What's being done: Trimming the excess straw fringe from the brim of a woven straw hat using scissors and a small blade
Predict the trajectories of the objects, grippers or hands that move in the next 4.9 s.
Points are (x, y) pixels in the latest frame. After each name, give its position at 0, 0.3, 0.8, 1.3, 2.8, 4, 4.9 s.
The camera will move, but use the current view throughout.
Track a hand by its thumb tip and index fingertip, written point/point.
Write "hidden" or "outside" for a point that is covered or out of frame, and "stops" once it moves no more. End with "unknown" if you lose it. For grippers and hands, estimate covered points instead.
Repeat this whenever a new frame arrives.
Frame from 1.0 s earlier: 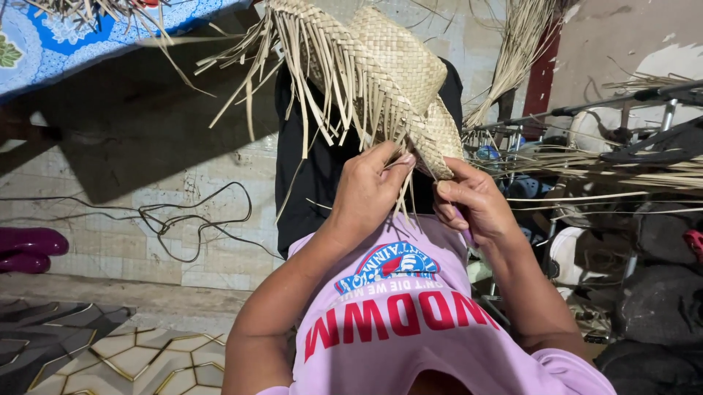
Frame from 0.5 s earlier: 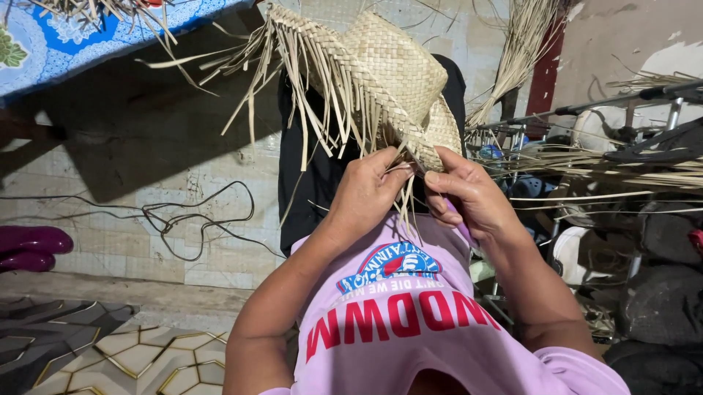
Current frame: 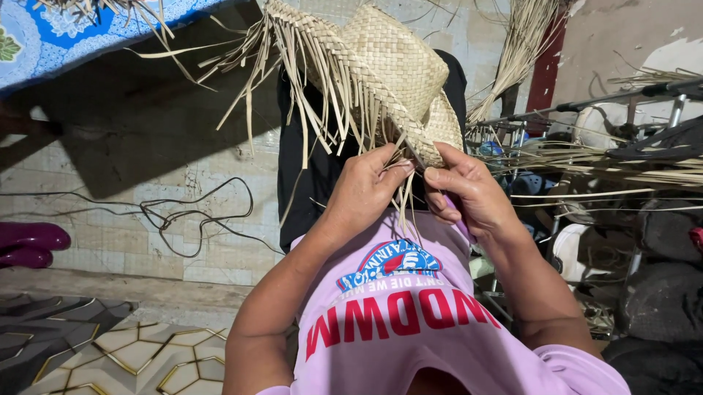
woven straw hat: (387, 79) (388, 80) (385, 78) (388, 76) (355, 3) (341, 26) (348, 19)
small purple-handled blade: (446, 202) (445, 200) (442, 198) (452, 209) (407, 88) (405, 130) (414, 152)
bunch of straw trimmings: (402, 187) (400, 185) (398, 185) (261, 152) hidden hidden hidden
left hand: (409, 170)/(398, 186) (410, 171)/(398, 187) (409, 169)/(408, 184) (246, 112)/(264, 138) outside (363, 94)/(363, 97) (381, 105)/(375, 112)
right hand: (429, 174)/(417, 142) (430, 173)/(420, 142) (426, 171)/(415, 141) (430, 163)/(420, 137) (414, 105)/(414, 79) (407, 130)/(399, 106) (400, 120)/(391, 91)

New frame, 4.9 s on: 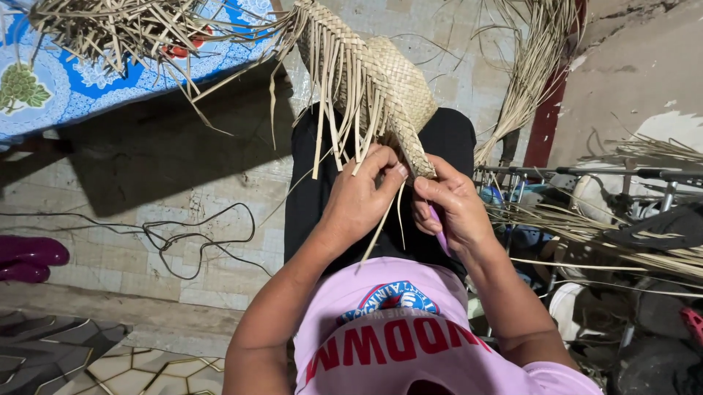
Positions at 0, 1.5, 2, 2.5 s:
woven straw hat: (376, 88) (385, 67) (389, 70) (392, 78)
small purple-handled blade: (433, 214) (438, 188) (444, 174) (465, 208)
left hand: (404, 173)/(397, 177) (360, 117)/(371, 105) (408, 139)/(409, 148) (427, 156)/(427, 164)
right hand: (421, 182)/(412, 153) (430, 164)/(422, 135) (445, 173)/(439, 143) (453, 179)/(441, 150)

